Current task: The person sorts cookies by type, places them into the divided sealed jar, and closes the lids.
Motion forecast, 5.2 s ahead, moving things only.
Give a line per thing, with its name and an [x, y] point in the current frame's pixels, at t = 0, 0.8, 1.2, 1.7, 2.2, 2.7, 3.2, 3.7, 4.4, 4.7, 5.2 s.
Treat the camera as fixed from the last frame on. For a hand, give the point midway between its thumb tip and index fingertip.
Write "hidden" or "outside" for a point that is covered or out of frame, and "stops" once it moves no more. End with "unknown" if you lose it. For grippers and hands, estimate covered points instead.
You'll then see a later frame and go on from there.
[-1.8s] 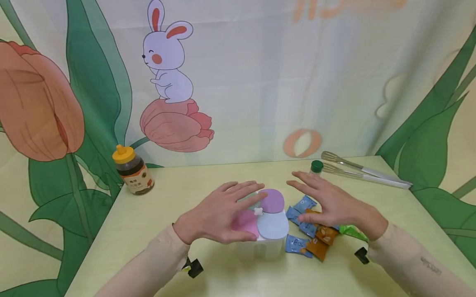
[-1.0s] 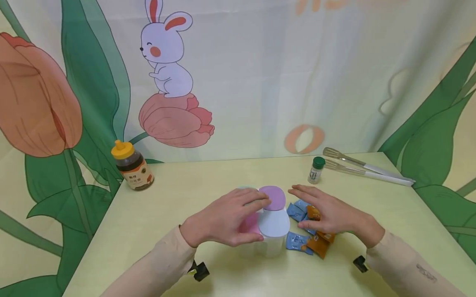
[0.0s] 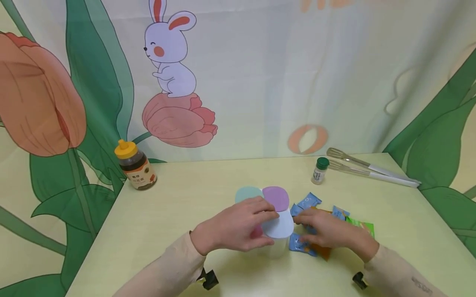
light blue jar lid: [279, 225] [279, 225] [281, 225] [279, 226] [281, 223] [280, 218] [280, 215] [278, 212] [273, 207] [273, 205] [272, 204]
blue cookie packet: [301, 244] [301, 244] [301, 244] [299, 243] [301, 239] [303, 235] [304, 228] [306, 220] [306, 215] [306, 214] [303, 212]
left hand: [273, 223] [275, 227] [274, 227] [272, 226] [271, 223] [273, 220] [272, 218] [271, 215] [264, 212] stops
right hand: [291, 225] [291, 234] [291, 235] [290, 233] [295, 231] [297, 227] [298, 220] [302, 214] [305, 208] stops

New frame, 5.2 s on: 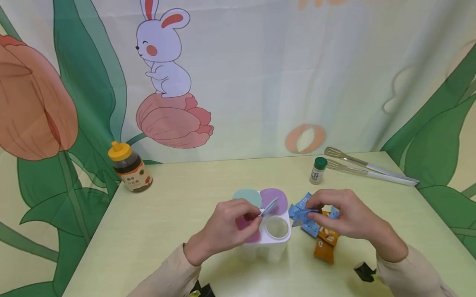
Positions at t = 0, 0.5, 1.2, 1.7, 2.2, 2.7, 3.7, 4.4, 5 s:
blue cookie packet: [301, 215] [296, 213] [287, 216] [282, 218] [280, 219] [279, 222] [277, 230] [277, 234] [277, 234]
right hand: [303, 210] [297, 207] [287, 209] [282, 210] [281, 211] [279, 213] [280, 222] [282, 218] [288, 207]

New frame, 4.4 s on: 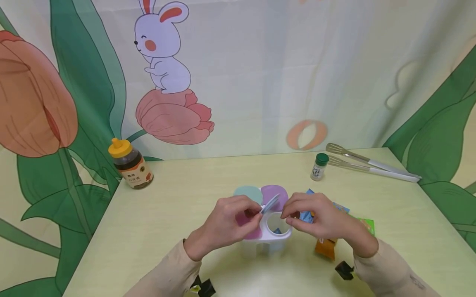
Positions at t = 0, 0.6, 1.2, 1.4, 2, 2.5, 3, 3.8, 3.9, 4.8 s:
right hand: [283, 215] [289, 204] [295, 196] [295, 194] [297, 193] [297, 193] [299, 195] [299, 197] [299, 197] [304, 194]

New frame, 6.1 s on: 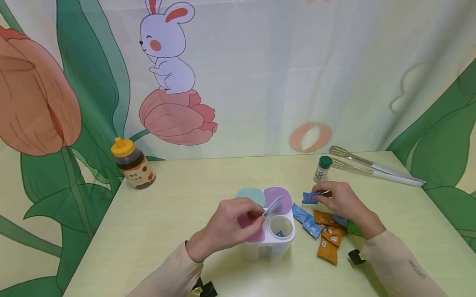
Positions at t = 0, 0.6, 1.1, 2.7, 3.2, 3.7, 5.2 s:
blue cookie packet: [311, 198] [308, 196] [307, 196] [303, 204] [297, 209] [294, 213] [283, 220]
right hand: [306, 193] [306, 192] [307, 193] [304, 201] [298, 206] [293, 209] [282, 215]

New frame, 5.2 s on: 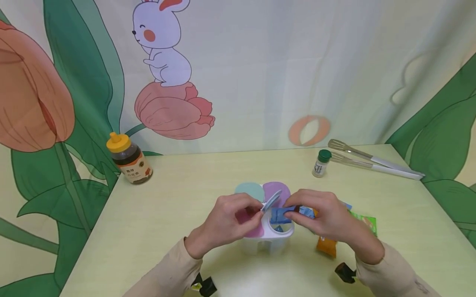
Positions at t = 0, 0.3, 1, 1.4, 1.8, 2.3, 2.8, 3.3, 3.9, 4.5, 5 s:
blue cookie packet: [282, 215] [281, 217] [279, 228] stops
right hand: [282, 210] [280, 212] [282, 214] [284, 210] [289, 201] [292, 195] [292, 194] [292, 195] [291, 197] stops

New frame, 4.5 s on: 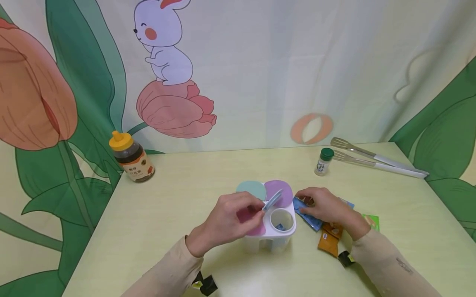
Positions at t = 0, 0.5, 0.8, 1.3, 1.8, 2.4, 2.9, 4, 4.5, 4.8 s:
blue cookie packet: [300, 206] [300, 206] [301, 205] [302, 205] [305, 204] [306, 202] [304, 201] [305, 198] [298, 203] [292, 208]
right hand: [293, 199] [292, 199] [292, 198] [294, 201] [298, 201] [298, 199] [299, 197] [304, 192] [299, 198] [292, 202]

